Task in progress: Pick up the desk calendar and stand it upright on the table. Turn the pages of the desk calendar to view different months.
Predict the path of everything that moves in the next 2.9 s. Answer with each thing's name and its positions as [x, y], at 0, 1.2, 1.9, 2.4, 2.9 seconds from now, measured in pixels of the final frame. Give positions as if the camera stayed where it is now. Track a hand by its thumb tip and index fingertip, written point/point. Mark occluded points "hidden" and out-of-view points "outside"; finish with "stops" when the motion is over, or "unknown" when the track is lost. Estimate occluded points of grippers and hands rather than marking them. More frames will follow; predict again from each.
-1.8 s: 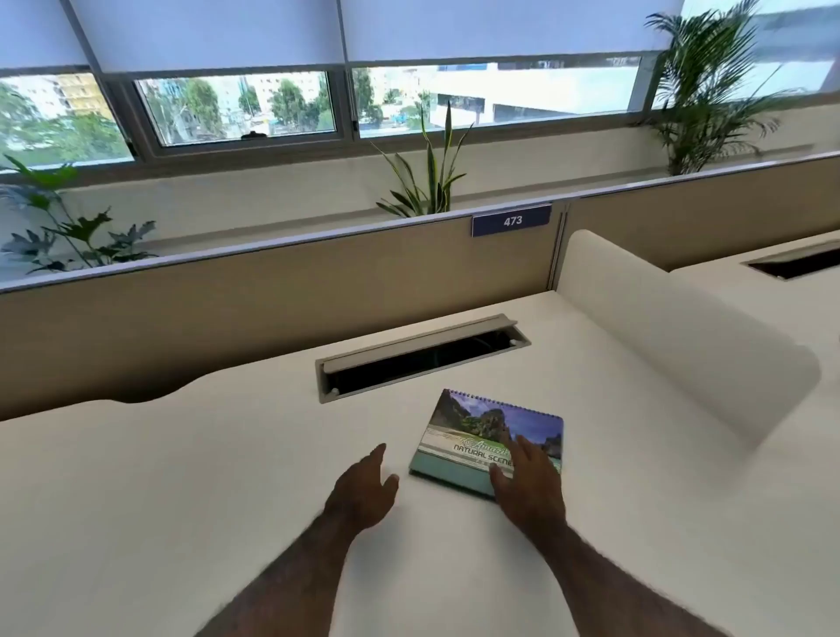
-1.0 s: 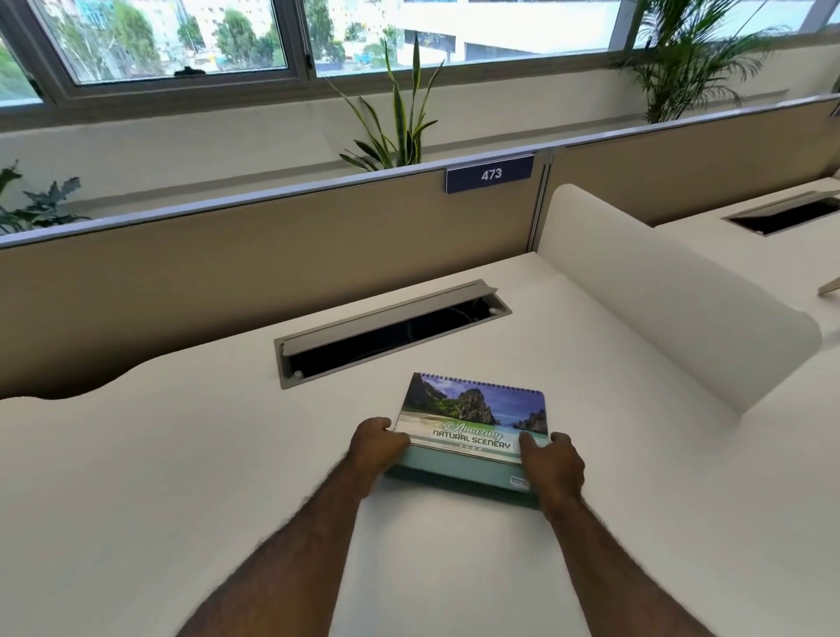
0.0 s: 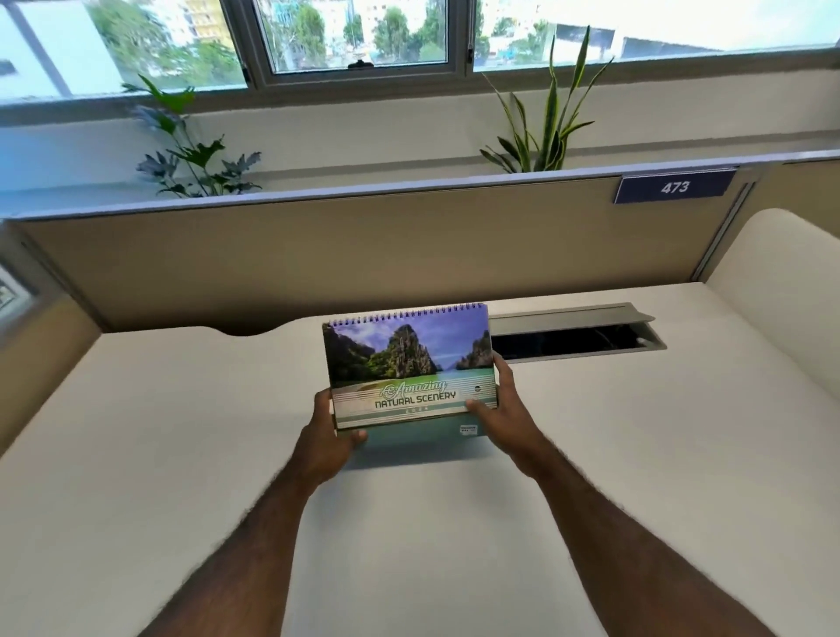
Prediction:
spiral-bound desk calendar: [411, 377] [330, 334] [329, 334] [326, 335] [320, 331]
left hand: [367, 436]/[343, 391] [284, 389]/[277, 378] [283, 390]/[278, 371] [277, 397]/[275, 375] [283, 388]/[274, 373]
right hand: [469, 405]/[489, 356] [381, 364]/[399, 344] [393, 348]/[398, 355] [400, 362]/[388, 355] [369, 271]/[371, 267]

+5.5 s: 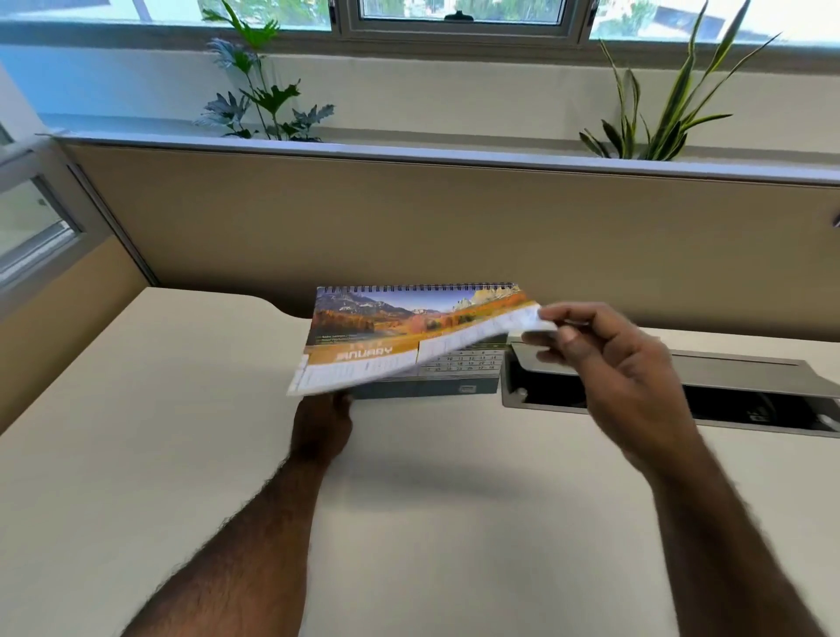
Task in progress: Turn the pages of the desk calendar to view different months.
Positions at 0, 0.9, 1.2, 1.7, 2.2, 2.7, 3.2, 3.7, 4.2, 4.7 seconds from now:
right hand: [558, 329]/[541, 320] [492, 334]/[496, 343] [529, 316]/[521, 323] [483, 373]/[503, 368] [502, 377]/[508, 379] [535, 358]/[513, 358] [533, 188]/[527, 184] [492, 287]/[491, 291] [521, 331]/[513, 338] [490, 367]/[502, 375]

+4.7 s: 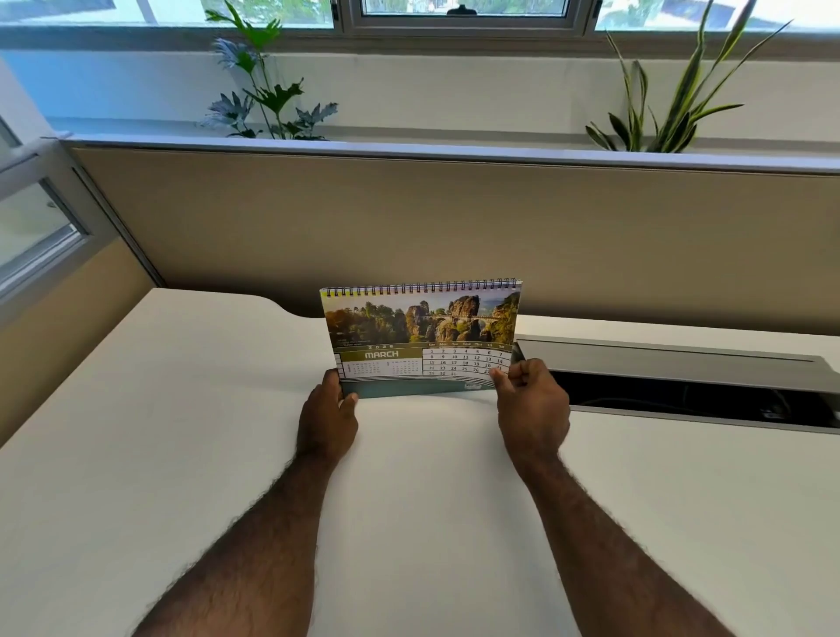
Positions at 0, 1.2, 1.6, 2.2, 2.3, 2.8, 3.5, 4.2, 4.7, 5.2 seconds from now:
right hand: [495, 365]/[508, 373] [531, 167]/[530, 165] [494, 263]/[495, 274] [504, 368]/[499, 371] [494, 370]/[505, 363] [503, 365]/[507, 376] [575, 329]/[557, 320] [501, 291]/[503, 298] [532, 334]/[519, 340] [503, 376]/[505, 386]

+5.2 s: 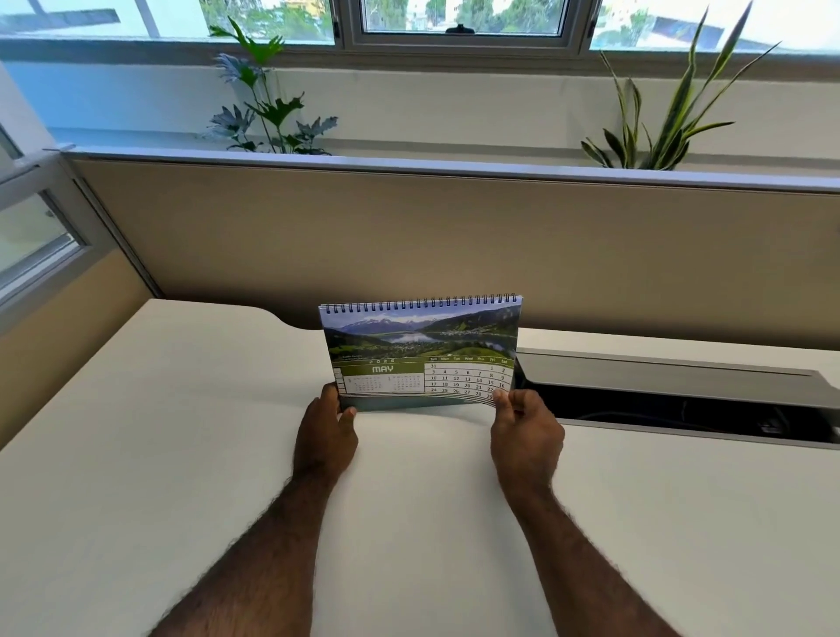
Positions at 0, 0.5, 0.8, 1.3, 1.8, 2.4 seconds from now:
right hand: [502, 390]/[504, 401] [516, 378]/[513, 378] [545, 278]/[552, 255] [503, 234]/[504, 238] [508, 335]/[507, 338] [512, 367]/[497, 376]

